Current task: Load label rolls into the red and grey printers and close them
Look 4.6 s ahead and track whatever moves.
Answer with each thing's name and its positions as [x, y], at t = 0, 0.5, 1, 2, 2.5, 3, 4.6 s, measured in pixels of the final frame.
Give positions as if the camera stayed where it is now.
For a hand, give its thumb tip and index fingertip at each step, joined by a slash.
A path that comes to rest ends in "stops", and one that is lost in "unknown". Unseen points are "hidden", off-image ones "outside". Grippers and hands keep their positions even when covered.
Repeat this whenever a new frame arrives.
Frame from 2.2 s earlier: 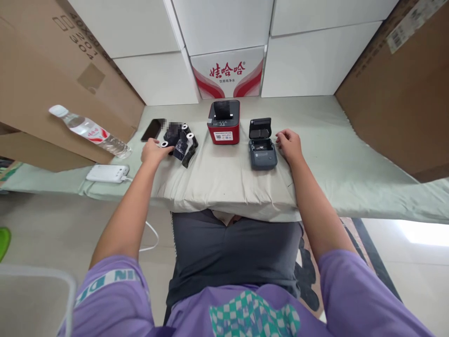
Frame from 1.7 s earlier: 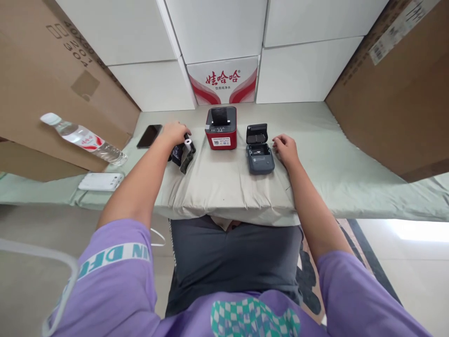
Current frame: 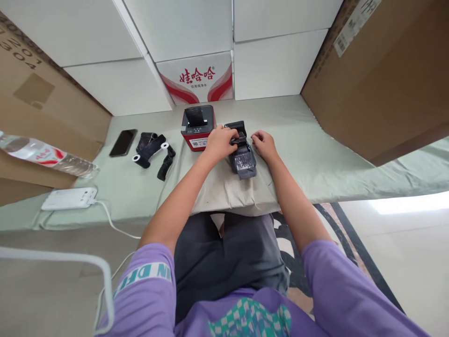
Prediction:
small grey label printer: [242, 157] [242, 155] [242, 157] [240, 156] [238, 155] [236, 150] [231, 149]
left hand: [234, 146]/[239, 141] [237, 132]/[236, 118] [233, 148]/[234, 137] [227, 153]/[225, 144] [227, 154]/[226, 146] [228, 154]/[227, 146] [228, 156]/[231, 155]
right hand: [252, 136]/[252, 139] [252, 133]/[249, 135] [247, 135]/[247, 140] [242, 144]/[240, 138] [241, 143]/[240, 139] [240, 138]/[240, 140] unknown

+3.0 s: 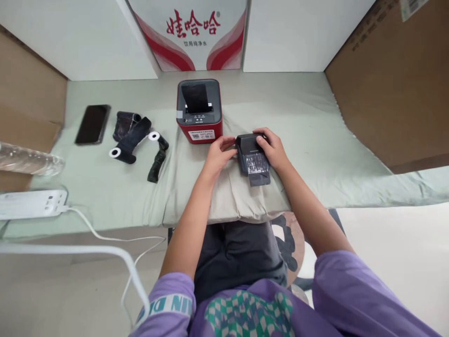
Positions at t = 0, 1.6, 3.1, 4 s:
red label printer: [199, 111] [199, 111] [206, 114] [215, 126]
small grey label printer: [253, 155] [248, 157] [235, 100] [235, 100]
white label roll with black tail: hidden hidden [203, 95] [217, 109]
left hand: [236, 152]/[235, 141] [237, 155]/[241, 155] [181, 107]/[186, 103] [192, 118]/[194, 101]

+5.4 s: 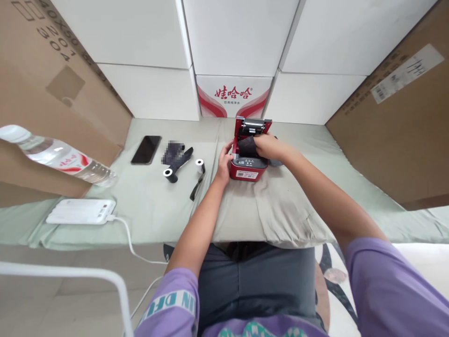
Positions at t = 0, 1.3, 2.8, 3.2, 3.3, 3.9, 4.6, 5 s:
black label roll with white core: [170, 174] [170, 174] [170, 174] [167, 175] [159, 152] [249, 119] [244, 147] [246, 148]
white label roll with black tail: [248, 146] [249, 141] [203, 139] stops
left hand: [233, 155]/[234, 142] [233, 155]/[239, 146] [228, 145]/[231, 150] [230, 150]/[234, 144] stops
right hand: [256, 147]/[249, 145] [252, 143]/[250, 143] [200, 140]/[196, 129] [171, 175]/[166, 170] [160, 162]/[163, 156] [243, 122]/[249, 119] [244, 150]/[245, 145] [247, 151]/[247, 148]

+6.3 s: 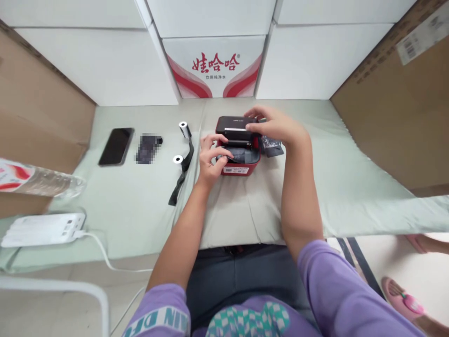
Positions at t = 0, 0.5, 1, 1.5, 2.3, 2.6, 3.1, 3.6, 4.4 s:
red label printer: [237, 146] [237, 147] [235, 147] [224, 144] stops
small grey label printer: [271, 144] [271, 144] [271, 144] [271, 144] [261, 138] [259, 137] [266, 137] [264, 136] [263, 135]
left hand: [228, 153]/[233, 158] [221, 139]/[221, 127] [216, 145]/[219, 129] [208, 143]/[206, 124] [201, 137]/[205, 126] stops
right hand: [246, 128]/[243, 119] [246, 143]/[242, 117] [237, 143]/[242, 132] [229, 133]/[231, 123] [251, 135]/[264, 119] [247, 136]/[263, 120] [260, 126]/[277, 115] [278, 118]/[275, 120] [267, 127]/[262, 125]

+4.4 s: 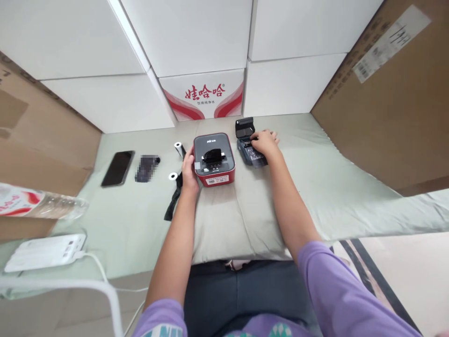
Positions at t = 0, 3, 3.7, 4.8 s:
thin black label roll: [147, 168] [168, 148] [283, 127] [255, 180]
right hand: [253, 142]/[250, 139] [186, 141]/[194, 134] [283, 121]/[282, 126] [263, 169]/[263, 163]

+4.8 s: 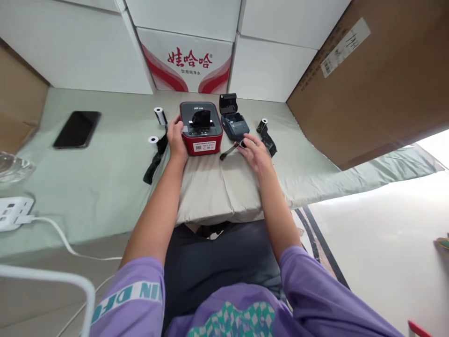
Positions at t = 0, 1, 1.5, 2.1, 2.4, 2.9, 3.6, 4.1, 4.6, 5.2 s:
thin black label roll: [239, 145] [227, 114] [232, 117] [233, 119] [233, 119] [233, 119] hidden hidden hidden hidden
left hand: [179, 119]/[181, 115] [181, 119]/[183, 115] [180, 119]/[182, 115] [179, 121]/[180, 116] [181, 121]/[180, 116] [200, 137]/[183, 106] [201, 150]/[184, 115] stops
right hand: [247, 134]/[246, 133] [222, 113]/[232, 105] [232, 111]/[232, 117] [240, 110]/[236, 104] [238, 115]/[239, 121] [239, 106]/[240, 109] [237, 111]/[233, 109] [237, 120]/[238, 101] [239, 111]/[236, 106] [239, 99]/[243, 100]

